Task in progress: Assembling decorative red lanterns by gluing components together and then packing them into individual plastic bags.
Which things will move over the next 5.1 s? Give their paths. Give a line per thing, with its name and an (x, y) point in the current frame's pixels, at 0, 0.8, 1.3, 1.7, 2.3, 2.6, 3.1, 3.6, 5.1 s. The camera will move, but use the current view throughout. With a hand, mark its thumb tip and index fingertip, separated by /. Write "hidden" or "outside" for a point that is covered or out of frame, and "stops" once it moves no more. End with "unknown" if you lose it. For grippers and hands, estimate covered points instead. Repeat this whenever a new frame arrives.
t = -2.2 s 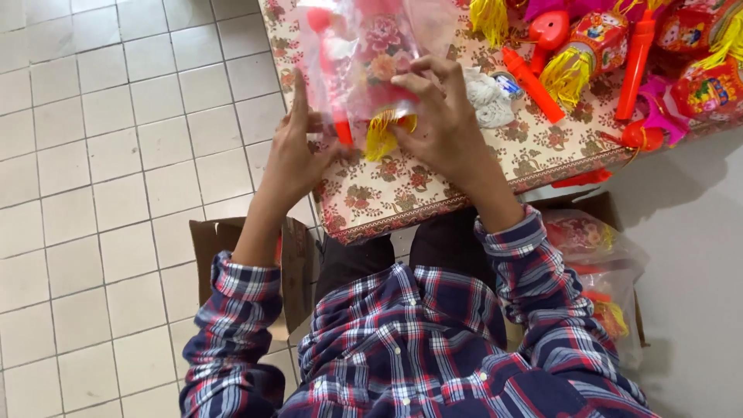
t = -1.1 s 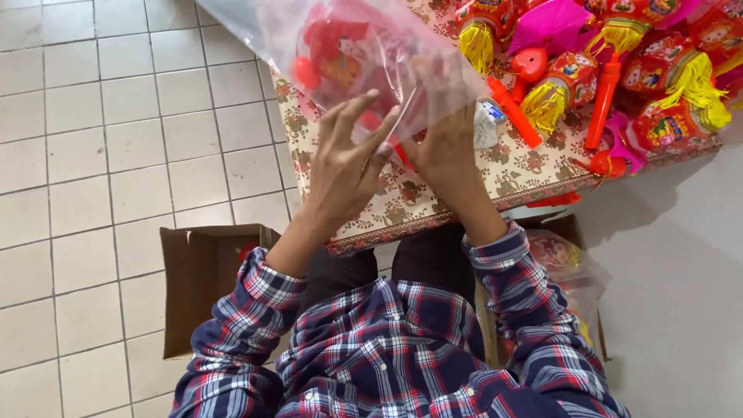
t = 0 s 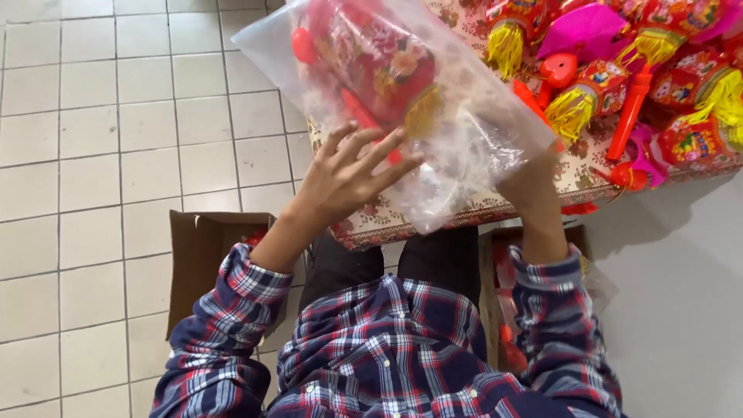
clear plastic bag: (401, 104) (351, 118) (354, 123) (369, 123) (363, 93) (369, 95) (367, 89) (377, 134) (599, 240)
red floral lantern with yellow tassel and handle: (377, 64) (371, 80) (368, 79) (374, 84) (381, 91) (383, 93) (382, 87) (388, 134) (622, 227)
left hand: (387, 161)/(418, 154) (329, 143)/(319, 123) (286, 142)/(287, 134) (299, 159)/(303, 144) (280, 115)/(283, 151) (299, 132)/(291, 131) (308, 147)/(303, 119) (225, 10)/(264, 68) (573, 129)/(603, 110)
right hand: (478, 137)/(487, 107) (405, 142)/(422, 105) (451, 114)/(454, 115) (429, 138)/(435, 116) (458, 97)/(464, 107) (451, 117)/(436, 104) (458, 115)/(453, 84) (546, 23)/(488, 70) (654, 206)/(694, 225)

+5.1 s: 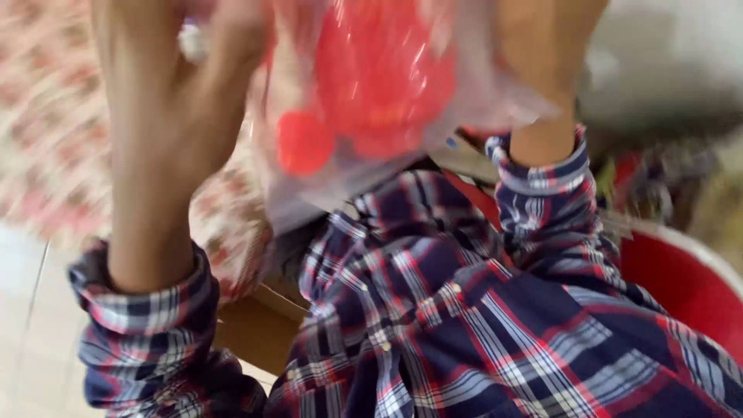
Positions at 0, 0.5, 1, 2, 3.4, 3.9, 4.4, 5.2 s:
clear plastic bag: (377, 99) (491, 104) (530, 155) (453, 72) stops
red floral lantern with yellow tassel and handle: (383, 70) (496, 99) (532, 151) (456, 72) stops
left hand: (177, 35)/outside (491, 77)/(471, 58) (517, 166)/(502, 110) (215, 45)/outside outside outside outside outside

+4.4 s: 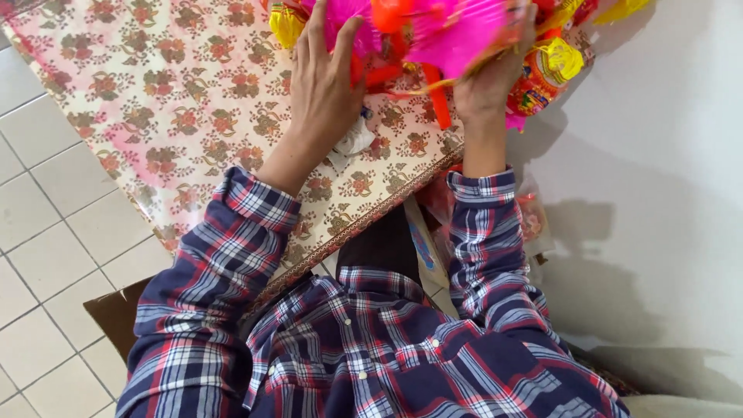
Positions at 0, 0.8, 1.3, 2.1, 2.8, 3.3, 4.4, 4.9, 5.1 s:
red lantern with pink umbrella top: (476, 29) (446, 30) (406, 40) (329, 71) (251, 102) stops
red lantern handle tube: (371, 79) (331, 57) (262, 107) (197, 241) (188, 227) (208, 219) (220, 223) (209, 228) (201, 236)
red handle cap on a cord: hidden hidden (271, 75) (224, 214) (215, 209) (233, 201) (242, 209) (261, 197) (259, 207)
left hand: (364, 63)/(354, 14) (379, 64)/(379, 66) (269, 134)/(271, 77) (209, 224)/(191, 230) (195, 225)/(190, 217) (223, 217)/(208, 205) (234, 222)/(229, 213) (198, 236)/(222, 226) (203, 245)/(206, 222)
right hand: (523, 15)/outside (522, 23)/outside (463, 36)/(421, 22) unknown

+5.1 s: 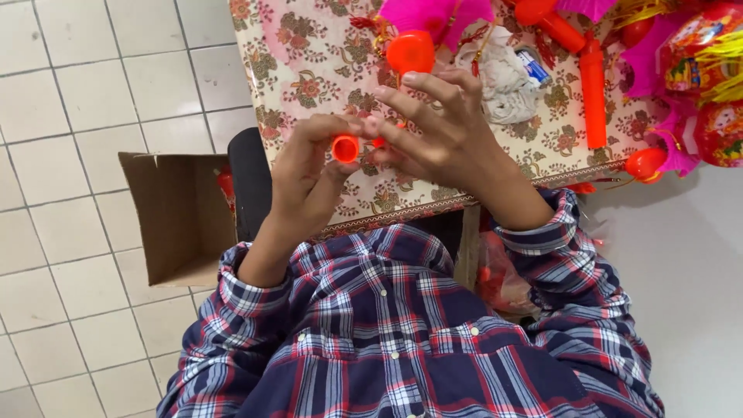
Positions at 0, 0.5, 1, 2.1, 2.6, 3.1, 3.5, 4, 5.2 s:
red lantern handle tube: (345, 149) (363, 156) (369, 159) (392, 177) (390, 176) (393, 180) (351, 149) (347, 142) (354, 139)
red handle cap on a cord: (381, 139) (386, 130) (386, 130) (386, 130) (386, 130) (386, 130) (386, 130) (393, 126) (390, 137)
blue and white battery: (529, 69) (529, 69) (525, 68) (415, 184) (400, 180) hidden hidden hidden hidden
blue and white battery: (536, 65) (536, 65) (534, 62) (430, 208) (434, 189) (413, 191) (356, 147) (373, 140) hidden
left hand: (346, 160)/(353, 135) (366, 165)/(375, 142) (372, 163)/(380, 144) (392, 185)/(404, 151) (384, 183)/(397, 154) (388, 186)/(400, 157) (348, 165)/(360, 129) (356, 151)/(351, 120) (382, 158)/(357, 124)
right hand: (371, 154)/(376, 121) (517, 86)/(538, 47) (530, 88)/(526, 61) (427, 177)/(421, 167) (420, 213)/(448, 178) (393, 214)/(420, 192) (430, 135)/(424, 134) (386, 135)/(386, 114) (380, 146)/(383, 123)

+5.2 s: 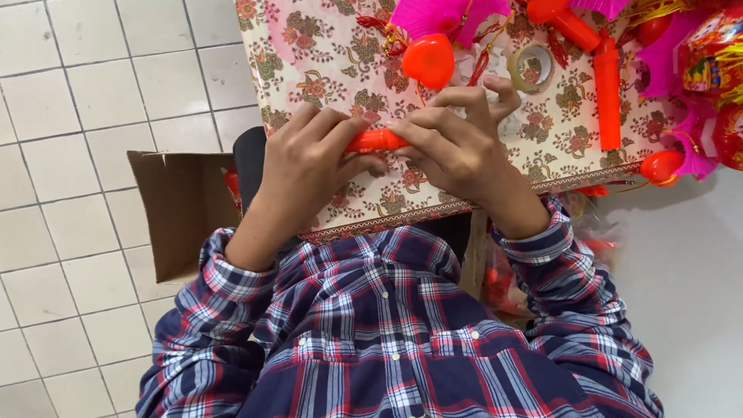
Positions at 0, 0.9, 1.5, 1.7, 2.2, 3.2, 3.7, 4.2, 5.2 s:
red lantern with pink umbrella top: (450, 14) (450, 14) (450, 14) (450, 14) (450, 14) (450, 14) (450, 14) (408, 12) (422, 20)
red lantern handle tube: (360, 142) (358, 131) (358, 130) (363, 125) (368, 130) (358, 135) (276, 94) (313, 76) (307, 90)
red handle cap on a cord: (397, 139) (401, 129) (401, 130) (402, 126) (401, 130) (387, 133) (273, 49) outside (304, 19)
left hand: (388, 161)/(363, 126) (374, 138)/(354, 111) (374, 141)/(352, 114) (368, 133)/(361, 101) (382, 142)/(362, 100) (373, 143)/(353, 116) (271, 119)/(281, 73) (291, 65)/(304, 18) (297, 92)/(327, 40)
right hand: (387, 149)/(390, 126) (400, 131)/(400, 118) (400, 134)/(402, 123) (402, 128)/(404, 122) (397, 130)/(400, 129) (388, 131)/(393, 126) (452, 56)/outside (400, 62)/outside (415, 80)/outside

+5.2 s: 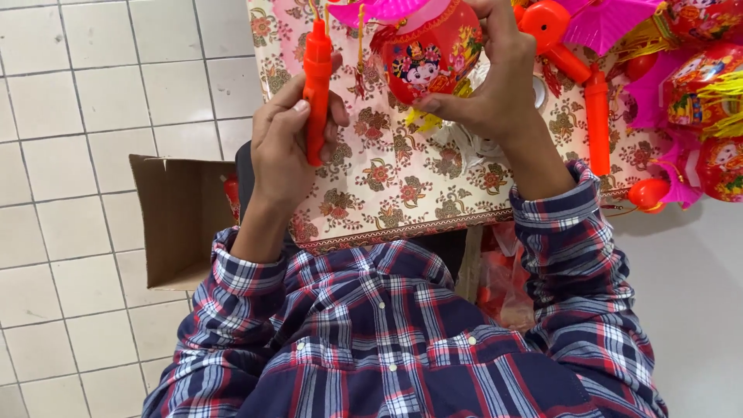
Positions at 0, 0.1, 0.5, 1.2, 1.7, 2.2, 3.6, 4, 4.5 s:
red lantern with pink umbrella top: (427, 49) (430, 48) (430, 51) (436, 31) (438, 20) stops
red lantern handle tube: (316, 107) (315, 106) (305, 114) (345, 108) (359, 126) (353, 128) (347, 132) (356, 145) (365, 141)
red handle cap on a cord: (318, 42) (321, 39) (304, 58) (368, 88) (383, 119) (373, 128) (380, 127) (391, 134) (394, 134)
left hand: (306, 108)/(337, 62) (308, 99)/(333, 63) (295, 92)/(338, 83) (357, 109)/(341, 88) (359, 118)/(359, 101) (352, 122)/(350, 118) (360, 134)/(348, 111) (380, 157)/(362, 132) (375, 149)/(366, 121)
right hand: (418, 103)/(455, 13) (419, 102)/(456, 13) (416, 102)/(453, 6) (471, 57)/outside (369, 146)/(380, 101) (364, 150)/(386, 119) (371, 156)/(384, 111) (375, 156)/(399, 129) (388, 160)/(395, 118)

